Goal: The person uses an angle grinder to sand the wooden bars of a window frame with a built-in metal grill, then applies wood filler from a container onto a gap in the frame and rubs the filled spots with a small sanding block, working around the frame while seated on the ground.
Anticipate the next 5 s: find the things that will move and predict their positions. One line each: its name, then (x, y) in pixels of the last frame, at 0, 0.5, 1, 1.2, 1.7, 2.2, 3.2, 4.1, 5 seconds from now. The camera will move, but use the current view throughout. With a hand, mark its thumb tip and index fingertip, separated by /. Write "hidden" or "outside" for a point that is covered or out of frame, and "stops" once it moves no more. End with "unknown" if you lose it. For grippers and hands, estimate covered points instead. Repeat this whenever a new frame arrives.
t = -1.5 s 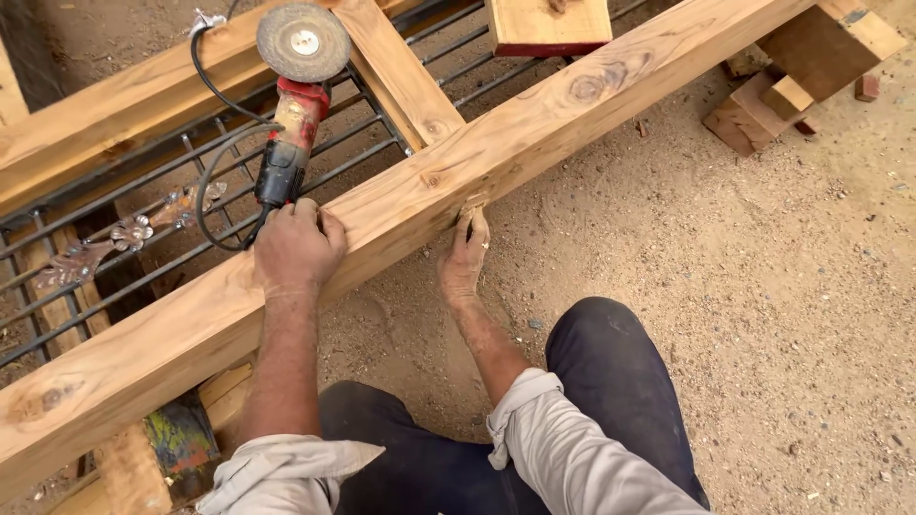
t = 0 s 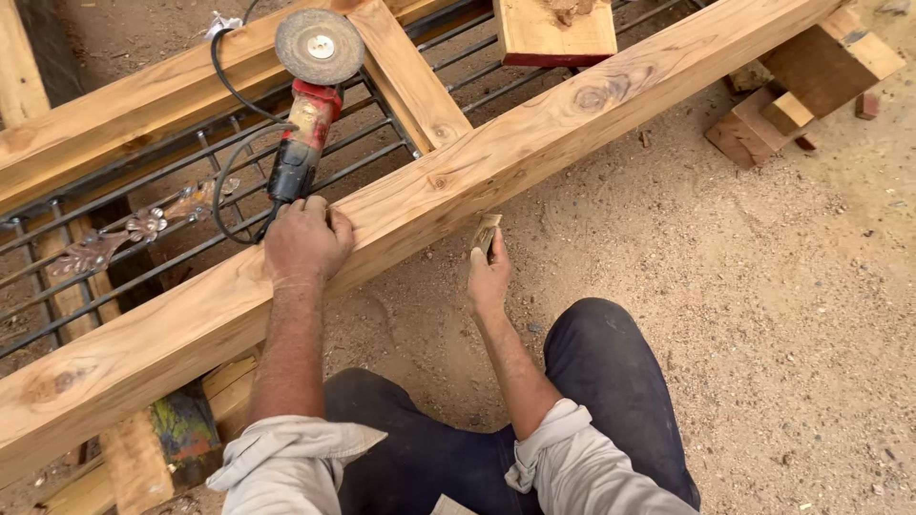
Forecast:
small metal putty scraper: (487, 233) (482, 224) (474, 226) (496, 229) (496, 230) (529, 134) (516, 161) (533, 157) (536, 183)
right hand: (474, 253)/(490, 220) (451, 239)/(480, 224) (460, 258)/(478, 217) (488, 243)/(490, 221) (489, 248)/(502, 213) (519, 190)/(524, 142) (523, 152)/(518, 166) (551, 153)/(541, 136) (536, 216)/(527, 155)

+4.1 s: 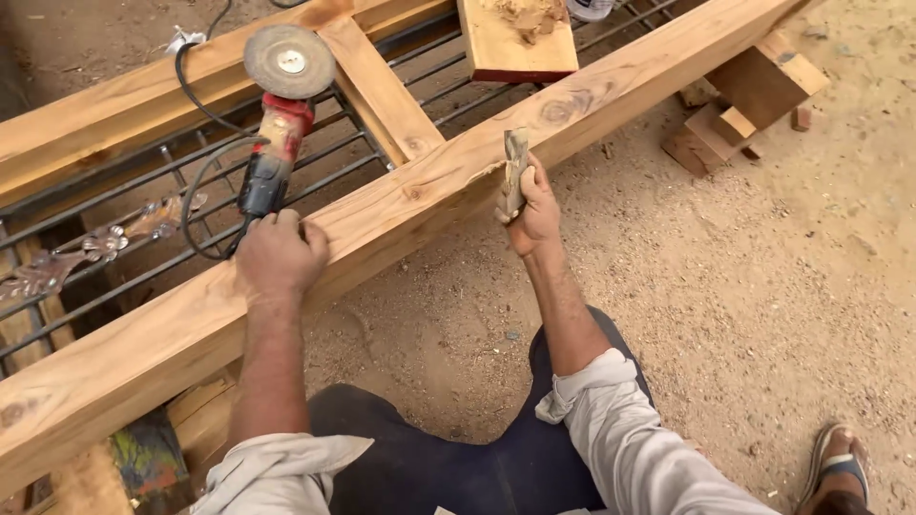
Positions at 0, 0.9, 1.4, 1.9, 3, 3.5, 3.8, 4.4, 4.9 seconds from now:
small metal putty scraper: (512, 169) (515, 194) (514, 212) (490, 234) (496, 212) (519, 154) (468, 184) (509, 174) (533, 225)
right hand: (529, 165)/(519, 149) (517, 226)/(506, 168) (525, 220)/(523, 207) (490, 259)/(502, 221) (480, 237)/(507, 199) (525, 164)/(509, 160) (495, 191)/(458, 195) (533, 192)/(507, 190) (531, 242)/(527, 197)

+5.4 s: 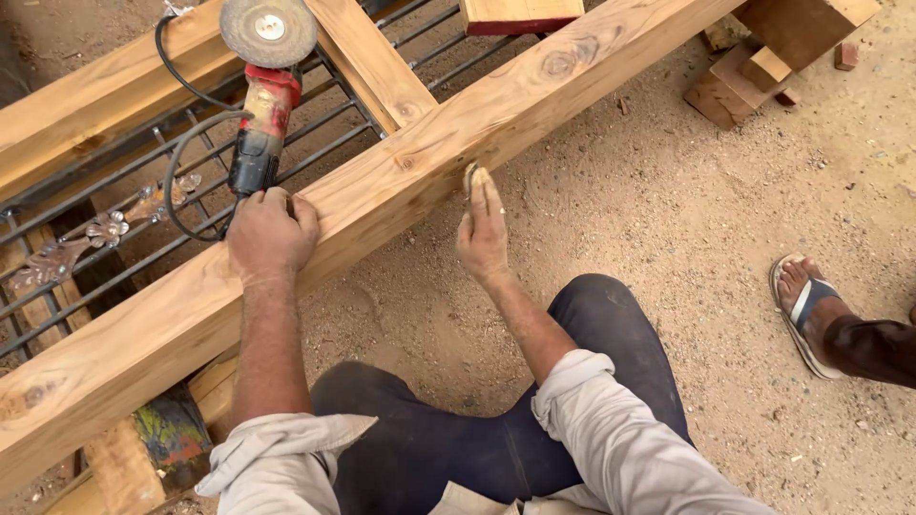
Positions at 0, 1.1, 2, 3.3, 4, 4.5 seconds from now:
small metal putty scraper: (472, 179) (419, 201) (418, 225) outside (477, 194) (451, 192)
left hand: (295, 197)/(285, 208) (299, 187)/(289, 201) (301, 184)/(288, 193) (303, 198)/(278, 190) stops
right hand: (470, 212)/(479, 174) (404, 227)/(433, 189) (430, 241)/(419, 212) outside (476, 219)/(480, 184) (445, 217)/(458, 181)

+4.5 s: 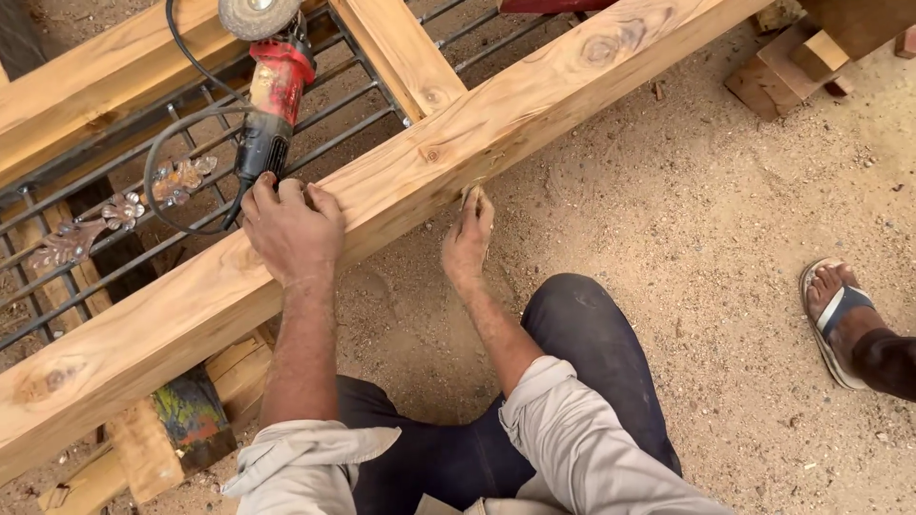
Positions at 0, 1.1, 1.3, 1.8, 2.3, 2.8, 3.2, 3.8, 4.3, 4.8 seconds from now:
small metal putty scraper: (469, 197) (482, 187) (470, 181) (493, 172) (448, 198) (447, 199) (506, 169) (501, 140) (495, 145) (465, 175)
left hand: (311, 192)/(295, 195) (310, 180)/(300, 189) (308, 180)/(300, 190) (308, 177)/(299, 188) (308, 176)/(298, 187) (300, 171)/(297, 185) stops
right hand: (463, 223)/(477, 187) (474, 219)/(488, 175) (453, 212)/(482, 176) (492, 191)/(491, 173) (450, 213)/(449, 190) (454, 221)/(447, 193) (505, 187)/(505, 153) (507, 168)/(497, 140) (482, 170)/(499, 131) (468, 199)/(469, 166)

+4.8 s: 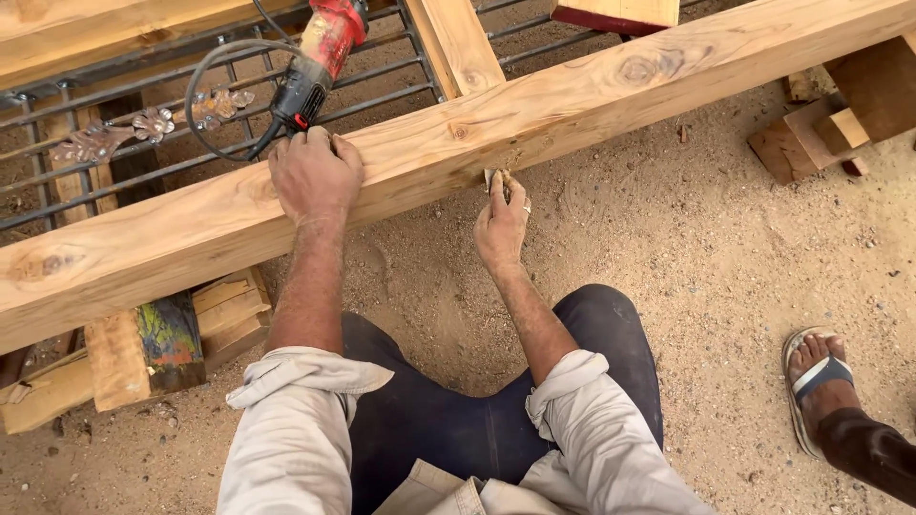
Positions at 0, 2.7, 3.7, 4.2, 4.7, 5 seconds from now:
small metal putty scraper: (495, 180) (598, 210) outside outside outside (597, 149)
left hand: (335, 138)/(327, 150) (447, 107)/(436, 100) (426, 111)/(402, 100) (422, 118)/(402, 110) (427, 119)/(409, 113) (429, 120)/(412, 118)
right hand: (492, 203)/(500, 173) (602, 222)/(610, 198) outside outside outside (596, 161)/(608, 125)

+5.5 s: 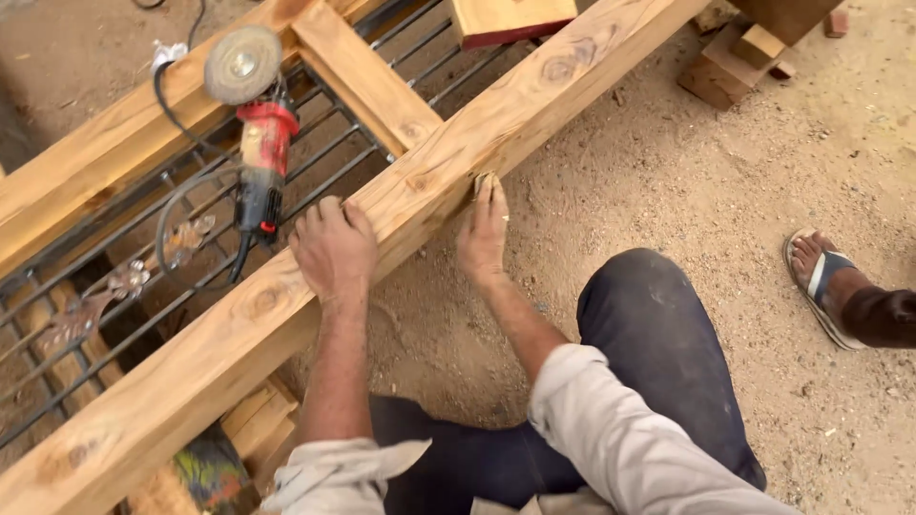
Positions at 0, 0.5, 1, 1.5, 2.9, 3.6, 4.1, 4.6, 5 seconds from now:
small metal putty scraper: (482, 185) (498, 197) (438, 216) (486, 176) (429, 230) (482, 199) (446, 224) (420, 267) (479, 243)
left hand: (351, 202)/(340, 210) (346, 205)/(332, 207) (346, 195)/(335, 199) (348, 189)/(337, 195) (344, 194)/(333, 196) (346, 203)/(333, 201) (356, 199)/(339, 198) (340, 214)/(328, 213) (339, 231)/(322, 226)
right hand: (475, 203)/(486, 175) (489, 214)/(494, 185) (437, 238)/(444, 209) (481, 191)/(487, 163) (446, 234)/(424, 217) (485, 218)/(481, 192) (454, 251)/(445, 230) (444, 295)/(426, 267) (488, 258)/(474, 232)

